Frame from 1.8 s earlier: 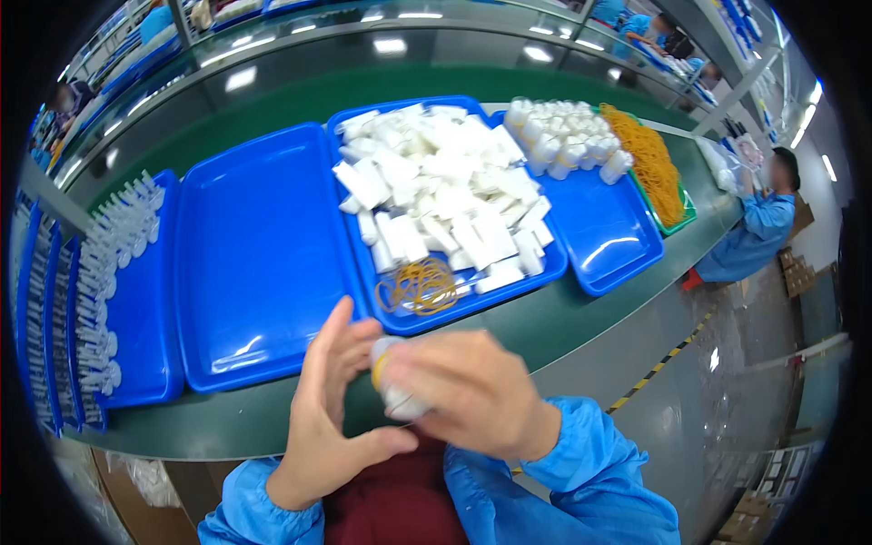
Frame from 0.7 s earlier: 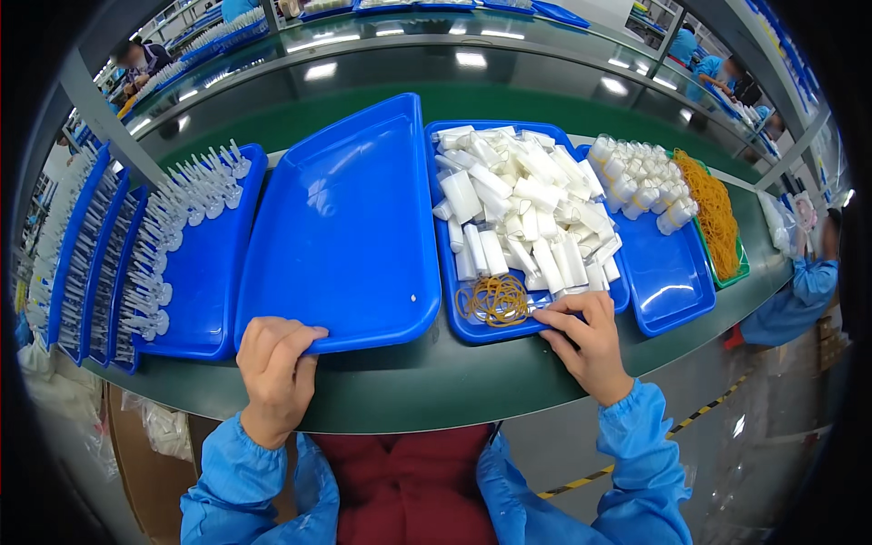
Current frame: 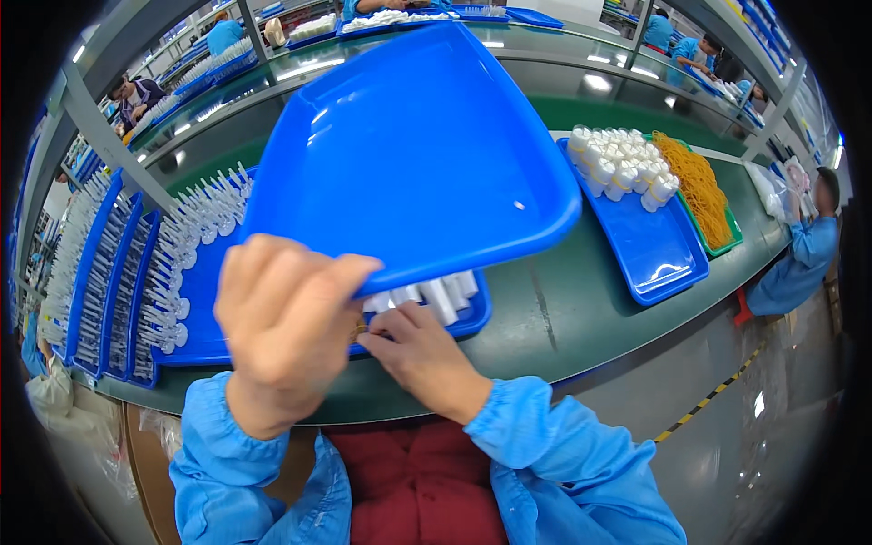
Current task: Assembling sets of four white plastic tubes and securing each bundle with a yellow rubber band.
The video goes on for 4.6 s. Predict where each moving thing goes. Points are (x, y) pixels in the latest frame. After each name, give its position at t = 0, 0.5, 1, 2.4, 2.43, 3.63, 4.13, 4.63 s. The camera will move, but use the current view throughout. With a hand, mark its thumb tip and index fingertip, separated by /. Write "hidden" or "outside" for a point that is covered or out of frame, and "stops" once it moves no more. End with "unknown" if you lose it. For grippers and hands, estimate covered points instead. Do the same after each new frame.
empty blue tray: (409, 163) (517, 223) (516, 221) (520, 212) (520, 213) (498, 219) stops
blue tray of loose white tubes: (422, 293) (340, 250) (352, 246) (357, 253) stops
clear pronged base for tube bundle: hidden hidden hidden hidden hidden (223, 300) (401, 385) (399, 386)
white plastic tube: hidden hidden hidden hidden hidden (442, 288) (443, 300) (443, 313)
left hand: (350, 291)/(362, 264) (568, 328)/(565, 322) (551, 346)/(535, 312) (336, 216)/(329, 162) (320, 241)/(312, 181) (220, 320)/(221, 300) (396, 403)/(394, 383) (398, 403)/(402, 385)
right hand: (385, 356)/(372, 341) (341, 364)/(330, 344) (365, 368)/(347, 335) (530, 325)/(518, 309) (530, 328)/(520, 311) (437, 278)/(440, 238) (452, 280)/(442, 257) (447, 295)/(443, 266)

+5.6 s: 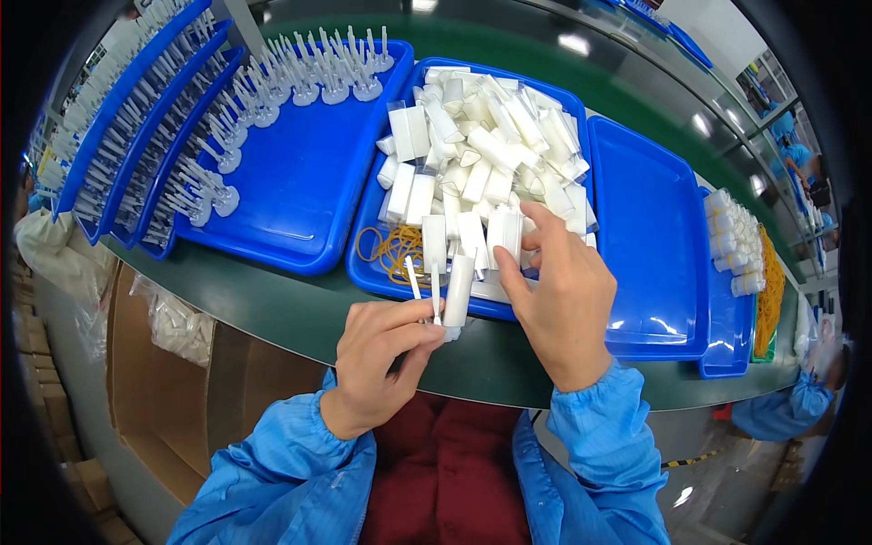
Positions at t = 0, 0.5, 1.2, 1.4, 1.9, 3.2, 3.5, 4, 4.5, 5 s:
clear pronged base for tube bundle: (439, 316) (503, 350) (502, 358) (495, 358) (420, 289) (476, 357) (477, 362) (360, 291) (488, 366) (494, 371)
white plastic tube: (459, 290) (522, 330) (515, 341) hidden hidden hidden hidden hidden hidden hidden
white plastic tube: (510, 234) (586, 283) (565, 313) (526, 339) (444, 271) hidden hidden hidden hidden hidden
white plastic tube: hidden hidden hidden hidden hidden (527, 306) (509, 361) (385, 284) hidden hidden
white plastic tube: hidden hidden hidden hidden hidden (411, 251) (411, 251) (417, 244) (548, 327) (502, 392)
left hand: (431, 337)/(437, 326) (480, 390)/(512, 370) (481, 404)/(515, 382) (478, 403)/(494, 386) (415, 321)/(428, 308) (456, 400)/(489, 383) (447, 397)/(463, 373) (365, 337)/(365, 325) (450, 409)/(478, 404) (458, 417)/(482, 404)
right hand: (519, 251)/(529, 215) (598, 273)/(585, 238) (554, 310)/(568, 259) (499, 357)/(530, 288) (488, 270)/(494, 233) (543, 299)/(530, 241) (507, 363)/(511, 294) (439, 261)/(452, 244) (573, 255)/(553, 296) (507, 336)/(514, 349)

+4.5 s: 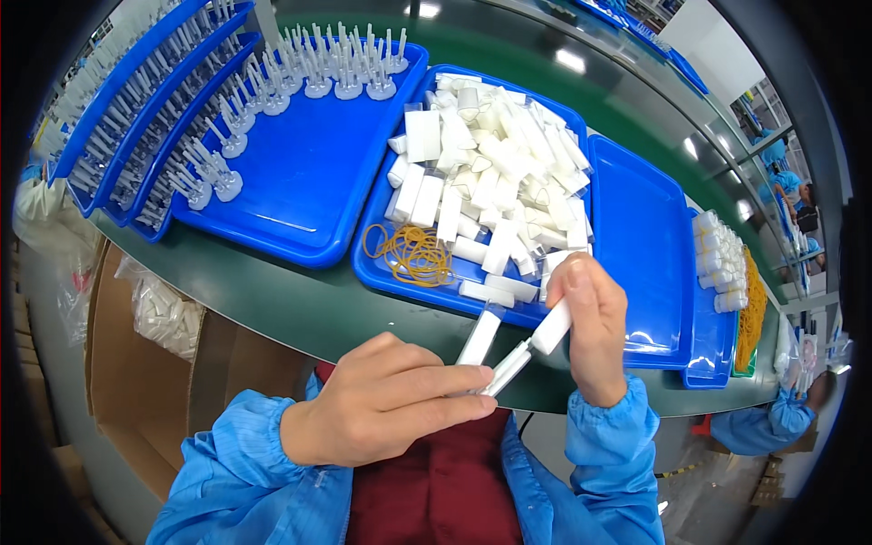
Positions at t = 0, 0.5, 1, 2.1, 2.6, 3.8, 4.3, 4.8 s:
clear pronged base for tube bundle: (490, 365) (496, 370) (465, 382) (355, 320) (505, 392) (508, 391) (673, 338) (749, 298)
white plastic tube: (552, 327) (507, 389) hidden hidden hidden hidden hidden hidden
yellow rubber band: hidden hidden hidden (422, 294) (478, 369) (521, 386) hidden hidden
left hand: (451, 407)/(481, 401) (457, 416)/(484, 402) (498, 423)/(502, 381) (417, 307)/(390, 300) (504, 400)/(505, 363) (538, 425)/(536, 305) (475, 304)/(528, 325) (411, 254)/(420, 229)
right hand: (575, 261)/(552, 301) (510, 336)/(514, 350) (443, 431)/(465, 356) (459, 305)/(470, 302) (488, 411)/(499, 338) (510, 411)/(524, 386) (520, 403)/(530, 382) (715, 294)/(734, 283)

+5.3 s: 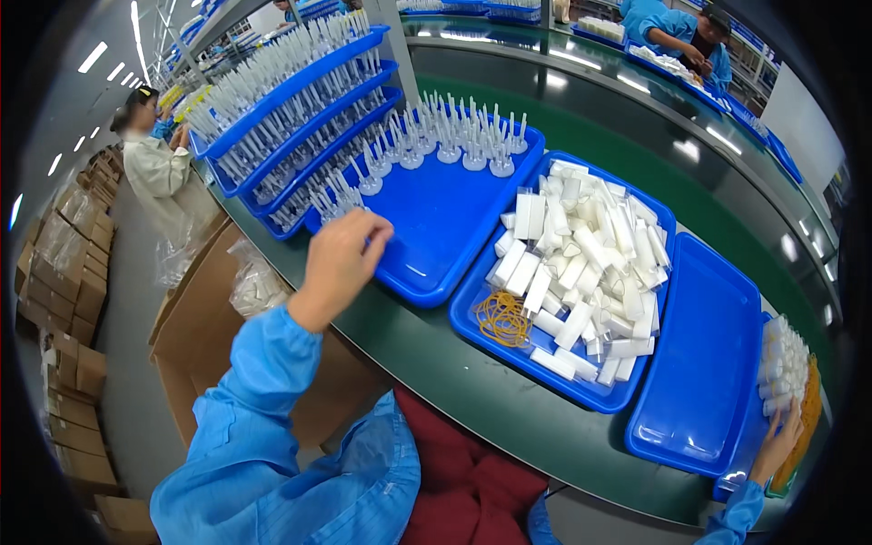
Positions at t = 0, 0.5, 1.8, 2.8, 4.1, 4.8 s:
clear pronged base for tube bundle: hidden (369, 203) (525, 445) (528, 412) (498, 366) (512, 397)
white plastic tube: (553, 364) (554, 363) (586, 445) (562, 408) hidden hidden
white plastic tube: hidden hidden hidden (620, 392) (518, 354) (533, 394)
white plastic tube: hidden hidden hidden hidden (562, 344) (596, 361)
left hand: (387, 234)/(385, 224) (363, 220)/(370, 195) (509, 461)/(528, 444) (498, 433)/(525, 419) (481, 393)/(486, 378) (477, 420)/(500, 421)
right hand: (787, 415)/(799, 401) (579, 390)/(585, 363) (589, 407)/(589, 422) (641, 357)/(620, 377) (591, 348)/(582, 328) (601, 361)/(598, 362)

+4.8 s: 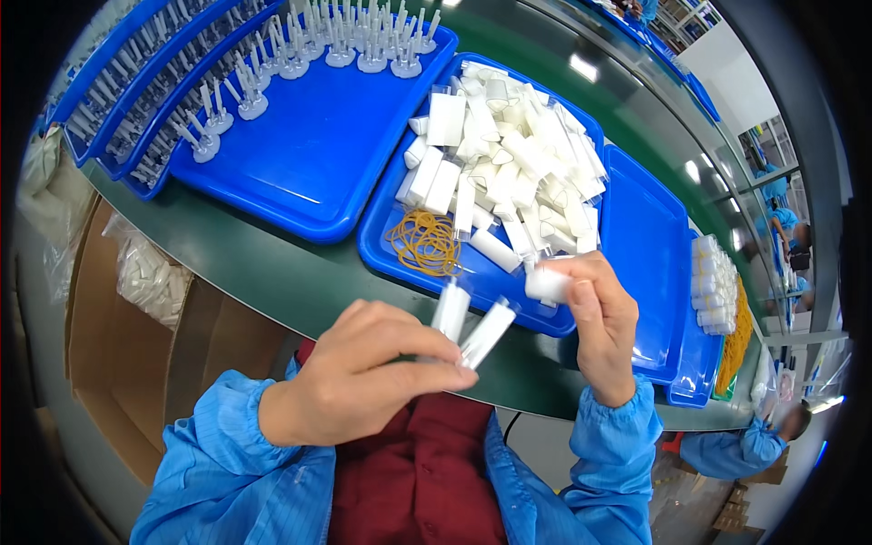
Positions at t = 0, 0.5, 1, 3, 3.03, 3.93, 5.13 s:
clear pronged base for tube bundle: (463, 341) (490, 375) (492, 360) (458, 368) (452, 375) (362, 305) (493, 426)
white plastic tube: (488, 334) (513, 372) hidden hidden hidden hidden hidden
white plastic tube: (549, 285) (555, 350) (508, 377) hidden hidden hidden hidden
yellow rubber band: hidden hidden hidden hidden hidden (503, 243) (626, 314)
left hand: (426, 374)/(459, 374) (456, 418)/(494, 413) (466, 426)/(495, 415) (485, 418)/(496, 373) (488, 409)/(499, 369) (419, 332)/(390, 330) (539, 405)/(546, 367)
right hand: (556, 285)/(550, 286) (555, 300)/(543, 330) (504, 344)/(527, 353) (430, 417)/(453, 352) (422, 414)/(447, 342) (518, 257)/(526, 252) (674, 310)/(670, 249)

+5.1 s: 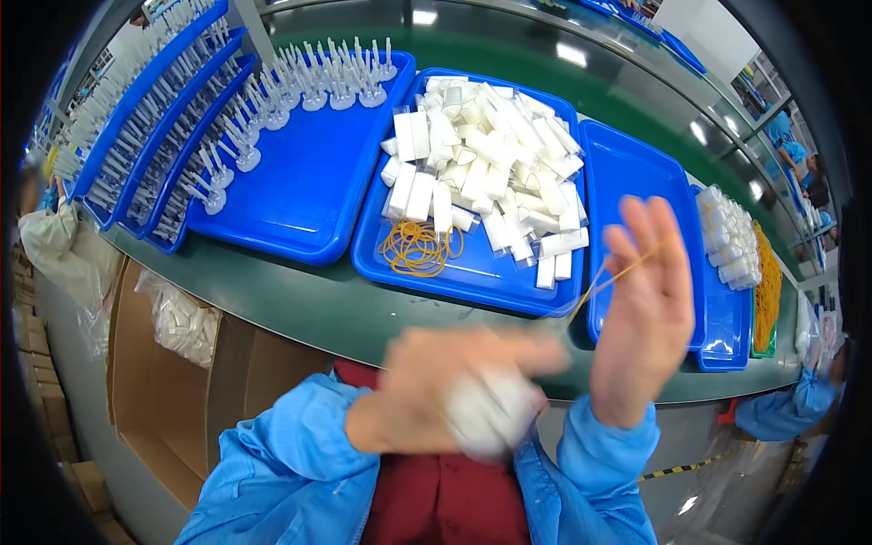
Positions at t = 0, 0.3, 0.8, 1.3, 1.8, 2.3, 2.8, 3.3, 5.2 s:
clear pronged base for tube bundle: (488, 409) (507, 369) (514, 369) (511, 356) (513, 368) (730, 274) (711, 274) (711, 274) (712, 264)
yellow rubber band: (606, 279) (532, 350) (520, 351) (506, 352) (526, 365) hidden hidden hidden hidden
left hand: (531, 384)/(532, 344) (505, 373)/(508, 270) (515, 374)/(542, 372) (536, 388)/(534, 252) (487, 290)/(523, 280) (564, 363)/(590, 334) (553, 353)/(572, 337) stops
right hand: (659, 265)/(649, 206) (483, 445)/(543, 282) (488, 442)/(475, 409) (499, 372)/(524, 330) (530, 378)/(562, 331) (722, 270)/(741, 266) (728, 295)/(735, 296) (719, 285)/(722, 289) (720, 270)/(733, 263)

